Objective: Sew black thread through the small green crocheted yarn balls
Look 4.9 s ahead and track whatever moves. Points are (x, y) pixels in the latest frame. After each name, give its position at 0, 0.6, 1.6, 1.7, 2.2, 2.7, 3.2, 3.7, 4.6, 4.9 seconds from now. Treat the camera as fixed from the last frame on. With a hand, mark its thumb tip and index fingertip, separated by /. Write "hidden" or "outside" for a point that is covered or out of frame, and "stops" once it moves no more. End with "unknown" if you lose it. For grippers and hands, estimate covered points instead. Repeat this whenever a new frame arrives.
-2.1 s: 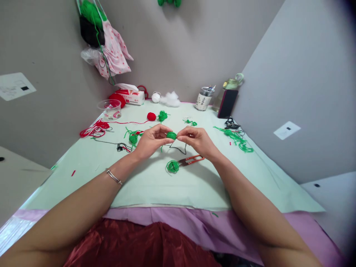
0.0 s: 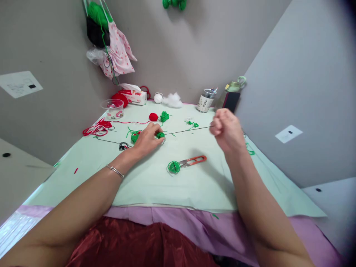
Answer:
small green crocheted ball: (160, 136) (162, 134) (159, 126) (161, 128) (170, 134) (173, 137) (175, 139) (169, 134) (125, 125) (112, 122)
orange thread snips: (193, 161) (193, 161) (191, 155) (197, 150) (193, 140) (182, 140) (182, 141) (190, 154) stops
needle with black thread: (189, 130) (194, 129) (182, 126) (182, 126) (182, 126) (182, 126) (182, 126) (182, 126) (176, 126) (180, 128)
left hand: (162, 139)/(163, 135) (164, 128)/(165, 132) (159, 124)/(162, 123) (161, 127)/(164, 123) (172, 142)/(176, 127) (174, 144)/(178, 128) (176, 146)/(181, 128) (170, 140)/(175, 123) (142, 127)/(143, 121) (176, 136)/(178, 128)
right hand: (223, 108)/(222, 117) (227, 118)/(232, 120) (194, 160)/(190, 158) (195, 151)/(195, 153) (186, 132)/(179, 138) (180, 137)/(178, 147) (180, 138)/(180, 149) (189, 134)/(188, 142) (196, 125)/(195, 128) (180, 134)/(181, 136)

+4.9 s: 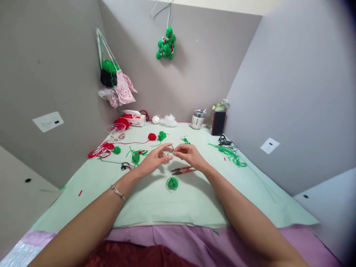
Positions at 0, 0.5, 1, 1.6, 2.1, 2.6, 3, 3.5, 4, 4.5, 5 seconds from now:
needle with black thread: (172, 150) (184, 142) (188, 145) (187, 146) (182, 155) (175, 162) (176, 151) (184, 151) (189, 145) (189, 154) (172, 160)
left hand: (172, 155)/(173, 147) (166, 155)/(166, 157) (163, 156)/(162, 158) (163, 157)/(161, 161) (162, 152)/(158, 152) (172, 158)/(169, 160) (163, 148)/(160, 149) (166, 154)/(164, 159) (159, 148)/(157, 153) (161, 150)/(161, 155) (169, 156)/(168, 161)
right hand: (175, 152)/(176, 154) (208, 131)/(213, 132) (217, 133)/(221, 132) (218, 133)/(222, 134) (204, 133)/(206, 135) (174, 151)/(176, 153) (190, 140)/(192, 141) (204, 131)/(208, 135) (225, 134)/(228, 138) (217, 134)/(222, 135) (169, 156)/(172, 160)

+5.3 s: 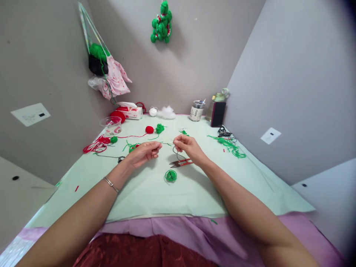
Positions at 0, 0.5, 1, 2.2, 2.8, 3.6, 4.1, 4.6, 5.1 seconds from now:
needle with black thread: (175, 150) (161, 149) (171, 154) (163, 152) (170, 155) (172, 153) (171, 153) (165, 152) (168, 156)
left hand: (162, 144)/(162, 148) (161, 142)/(162, 144) (166, 151)/(161, 152) (165, 146)/(165, 147) (166, 151)/(161, 151) (166, 150)/(167, 143) (161, 141)/(158, 147) (165, 149)/(165, 150) (165, 154)/(161, 154)
right hand: (173, 141)/(175, 144) (163, 155)/(161, 158) (168, 146)/(169, 150) (164, 152)/(160, 155) (168, 148)/(168, 152) (171, 147)/(171, 150) (171, 146)/(172, 149) (167, 156)/(166, 161) (170, 155)/(171, 157)

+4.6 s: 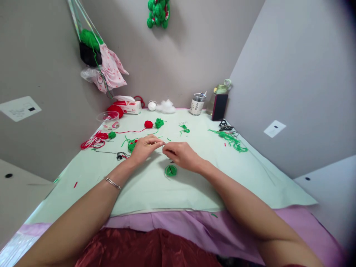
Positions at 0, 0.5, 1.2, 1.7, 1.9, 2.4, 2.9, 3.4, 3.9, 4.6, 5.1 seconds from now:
small green crocheted ball: (222, 134) (222, 134) (222, 134) (222, 134) (217, 130) (206, 120) (168, 137) (164, 140) (159, 138) (161, 140) (163, 137)
needle with black thread: (164, 147) (168, 151) (171, 149) (185, 128) (188, 137) (198, 145) (173, 150) (171, 152) (174, 150) (174, 155) (174, 154)
left hand: (164, 144)/(165, 145) (165, 149)/(160, 150) (159, 137)/(149, 136) (146, 128)/(145, 123) (155, 138)/(156, 134) (162, 144)/(164, 141) (166, 144)/(165, 141) (163, 135)/(168, 139) (161, 138)/(157, 137) (165, 143)/(157, 139) (152, 129)/(151, 127)
right hand: (166, 151)/(165, 157) (169, 150)/(170, 152) (170, 145)/(172, 147) unknown

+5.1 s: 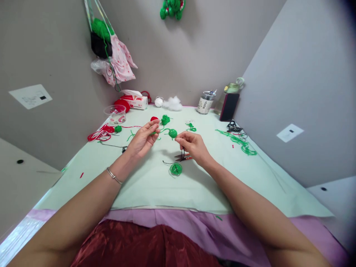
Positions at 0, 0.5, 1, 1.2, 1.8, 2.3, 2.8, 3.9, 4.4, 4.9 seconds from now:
small green crocheted ball: (173, 133) (170, 135) (172, 139) (171, 139) (173, 141) (172, 140) (170, 140) (169, 143) (170, 143) (164, 141)
needle with black thread: (181, 152) (181, 153) (181, 153) (181, 153) (180, 154) (178, 154) (174, 154) hidden (178, 150) (189, 130)
left hand: (160, 125)/(160, 123) (171, 134)/(171, 132) (173, 141)/(171, 135) (174, 143)/(172, 135) (177, 145)/(173, 137) (176, 144)/(173, 137) (176, 144)/(174, 139) (173, 138)/(176, 139) (173, 137)/(176, 141) (167, 135)/(169, 138)

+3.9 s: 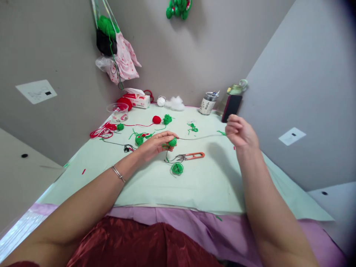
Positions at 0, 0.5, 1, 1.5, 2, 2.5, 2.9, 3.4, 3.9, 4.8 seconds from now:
small green crocheted ball: (172, 142) (173, 142) (167, 140) hidden hidden hidden (155, 140) stops
needle with black thread: hidden (180, 149) (191, 131) (193, 133) (181, 148) (173, 145) (180, 147) stops
left hand: (175, 137)/(178, 138) (175, 137)/(178, 140) (170, 134)/(171, 137) (164, 135)/(165, 137) (183, 140)/(177, 142) (173, 129)/(177, 132) (177, 139)/(181, 134) (176, 140)/(179, 131) (175, 141)/(181, 131) (174, 143)/(181, 135)

